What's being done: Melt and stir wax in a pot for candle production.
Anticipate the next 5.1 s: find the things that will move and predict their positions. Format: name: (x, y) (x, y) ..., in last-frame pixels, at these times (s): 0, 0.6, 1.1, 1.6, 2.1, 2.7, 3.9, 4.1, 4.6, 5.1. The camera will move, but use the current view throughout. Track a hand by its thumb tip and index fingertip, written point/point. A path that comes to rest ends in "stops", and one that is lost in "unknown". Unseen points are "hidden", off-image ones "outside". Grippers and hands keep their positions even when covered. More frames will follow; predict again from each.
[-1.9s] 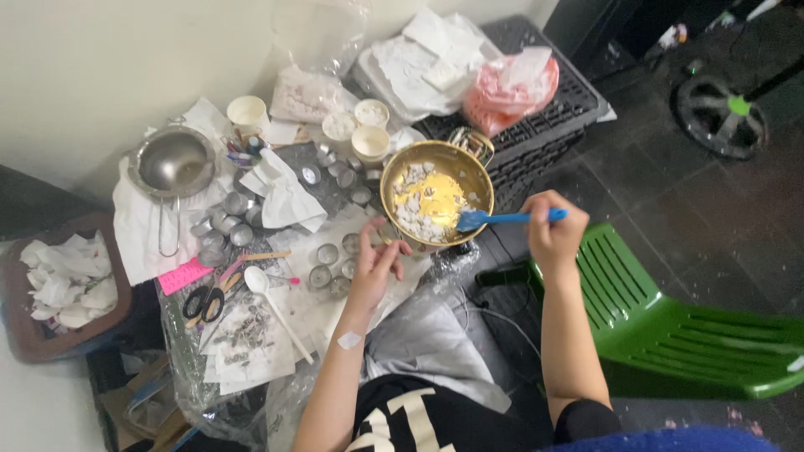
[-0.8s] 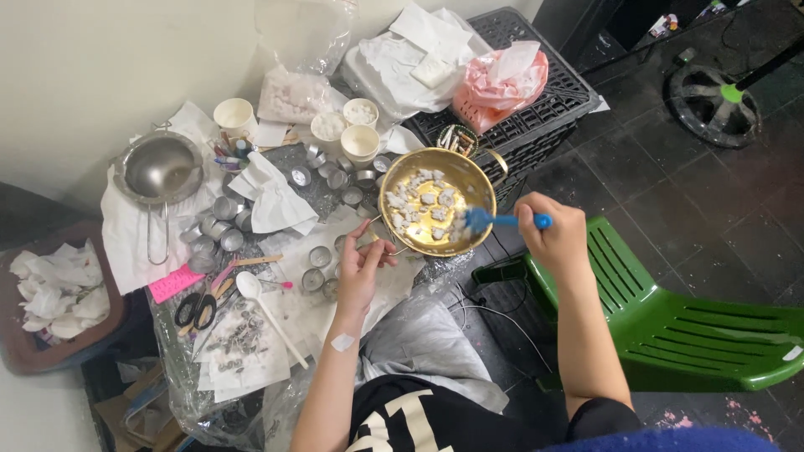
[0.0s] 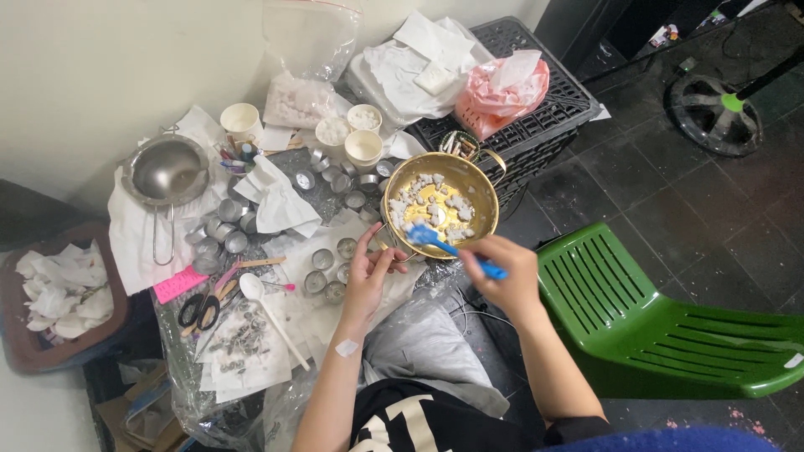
blue silicone spatula: (455, 252) (439, 249) (445, 230) (444, 202) (438, 214) (473, 223) (497, 183) (505, 203) stops
right hand: (469, 244)/(468, 244) (449, 247)/(452, 251) (454, 220)/(461, 229) (450, 197)/(456, 205) (447, 226)/(453, 229) (486, 213)/(490, 215) (512, 192)/(513, 180) (522, 208)/(523, 197) (521, 208)/(521, 198) (516, 191)/(512, 195)

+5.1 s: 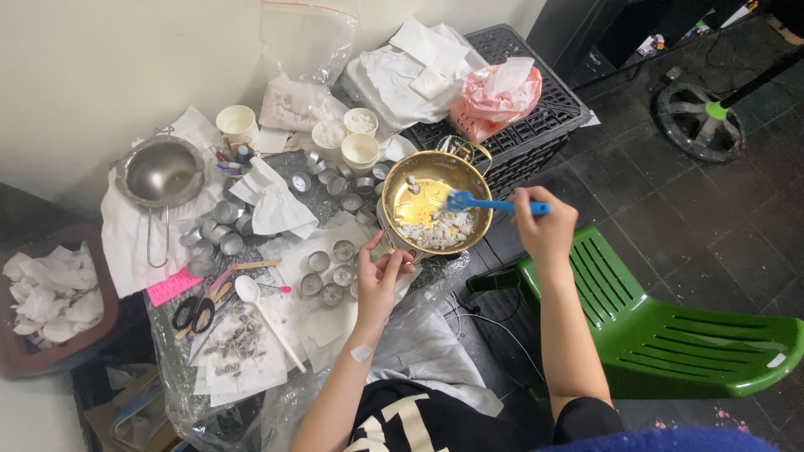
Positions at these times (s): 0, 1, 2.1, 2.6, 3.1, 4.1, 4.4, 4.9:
blue silicone spatula: (496, 205) (441, 197) (477, 215) (477, 220) (475, 218) (456, 210) (457, 245) (460, 221)
left hand: (398, 255)/(386, 234) (395, 252)/(383, 230) (397, 252)/(390, 231) (397, 253)/(390, 232) (394, 253)/(389, 232) (398, 253)/(391, 226) (401, 252)/(394, 227) (413, 254)/(402, 245)
right hand: (513, 193)/(509, 198) (459, 195)/(454, 189) (486, 206)/(491, 216) (481, 212)/(485, 217) (490, 207)/(486, 213) (450, 217)/(453, 217) (476, 241)/(469, 255) (472, 230)/(478, 217)

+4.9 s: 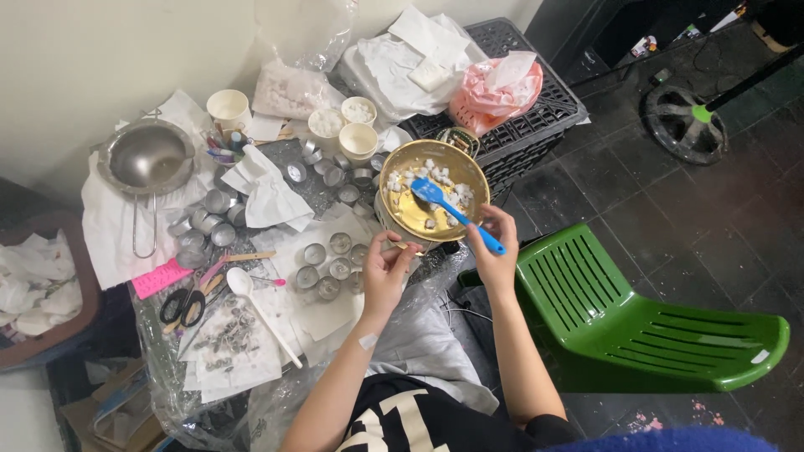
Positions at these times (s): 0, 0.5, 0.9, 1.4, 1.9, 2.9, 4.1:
blue silicone spatula: (459, 216) (458, 220) (458, 220) (458, 220) (460, 219) (501, 190) (442, 169)
left hand: (411, 248)/(401, 240) (405, 246)/(395, 234) (406, 247)/(397, 235) (403, 245)/(395, 234) (405, 246)/(396, 235) (384, 243)/(367, 216) (379, 228)/(367, 203)
right hand: (471, 225)/(477, 212) (445, 260)/(477, 240) (461, 251)/(464, 257) (464, 248)/(466, 244) (467, 250)/(484, 237) (530, 184)/(535, 180) (469, 157)/(468, 148)

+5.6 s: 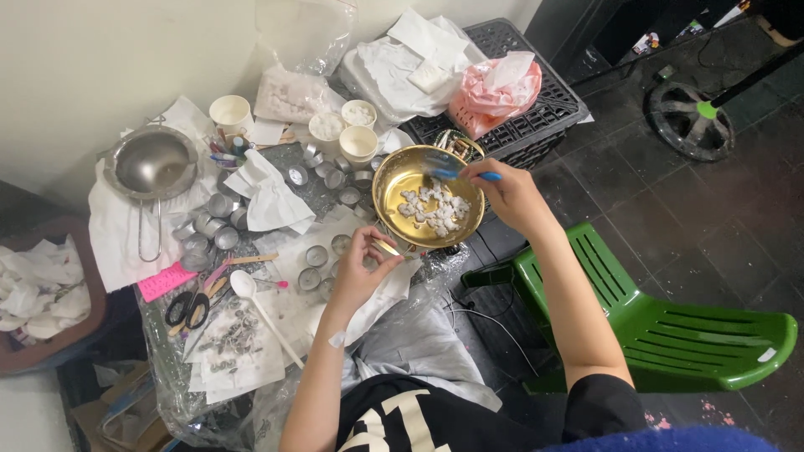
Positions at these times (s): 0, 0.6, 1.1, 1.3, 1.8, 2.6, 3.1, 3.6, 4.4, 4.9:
blue silicone spatula: (464, 175) (450, 179) (447, 180) (443, 189) (449, 175) (448, 178) (448, 183) (474, 163) (465, 167) (482, 174)
left hand: (401, 259)/(380, 238) (402, 258)/(385, 244) (405, 259)/(387, 246) stops
right hand: (476, 179)/(470, 171) (450, 195)/(451, 186) (450, 202)/(447, 190) (441, 217)/(439, 206) (454, 195)/(455, 187) (455, 197)/(455, 189) (453, 205)/(455, 196) (481, 168)/(492, 154) (479, 175)/(476, 169) (498, 181)/(499, 175)

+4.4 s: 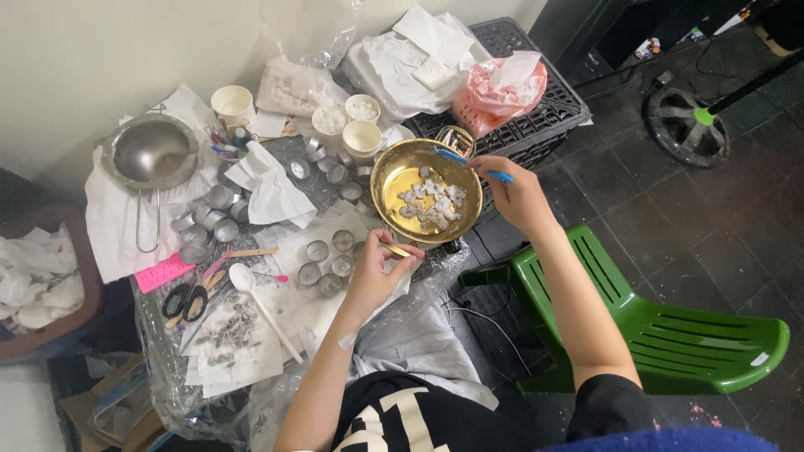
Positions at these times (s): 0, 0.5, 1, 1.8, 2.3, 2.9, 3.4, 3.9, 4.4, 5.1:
blue silicone spatula: (472, 164) (488, 172) (479, 181) (490, 196) (479, 194) (479, 202) (428, 208) (475, 200) (474, 222) (466, 211)
left hand: (412, 257)/(394, 244) (411, 255)/(394, 247) (411, 253)/(392, 245) (407, 254)/(390, 244) (410, 253)/(392, 244) (409, 254)/(391, 246) (410, 259)/(391, 249) (398, 253)/(379, 222) (389, 249)/(371, 217) (390, 251)/(366, 218)
right hand: (485, 172)/(483, 167) (504, 180)/(506, 173) (493, 197)/(489, 185) (502, 192)/(510, 178) (478, 198)/(481, 187) (485, 183)/(495, 177) (428, 202)/(426, 205) (484, 192)/(489, 187) (491, 214)/(485, 217) (482, 217)/(476, 211)

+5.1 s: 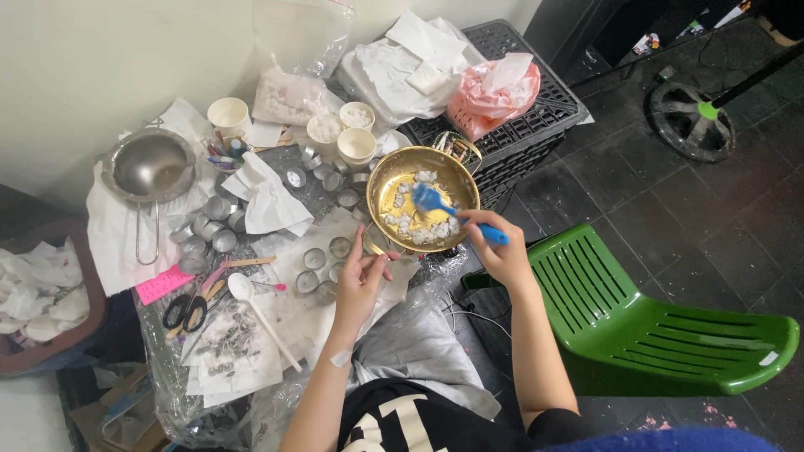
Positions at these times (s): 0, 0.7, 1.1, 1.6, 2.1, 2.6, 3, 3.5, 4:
blue silicone spatula: (460, 216) (479, 226) (496, 223) (443, 205) (452, 200) (458, 182) (444, 175) (443, 171) (457, 174)
right hand: (475, 222)/(470, 215) (493, 209)/(497, 205) (514, 206)/(518, 206) (446, 209)/(454, 204) (453, 204)/(458, 198) (461, 181)/(467, 179) (449, 176)/(455, 172) (460, 168)/(461, 162) (469, 181)/(469, 176)

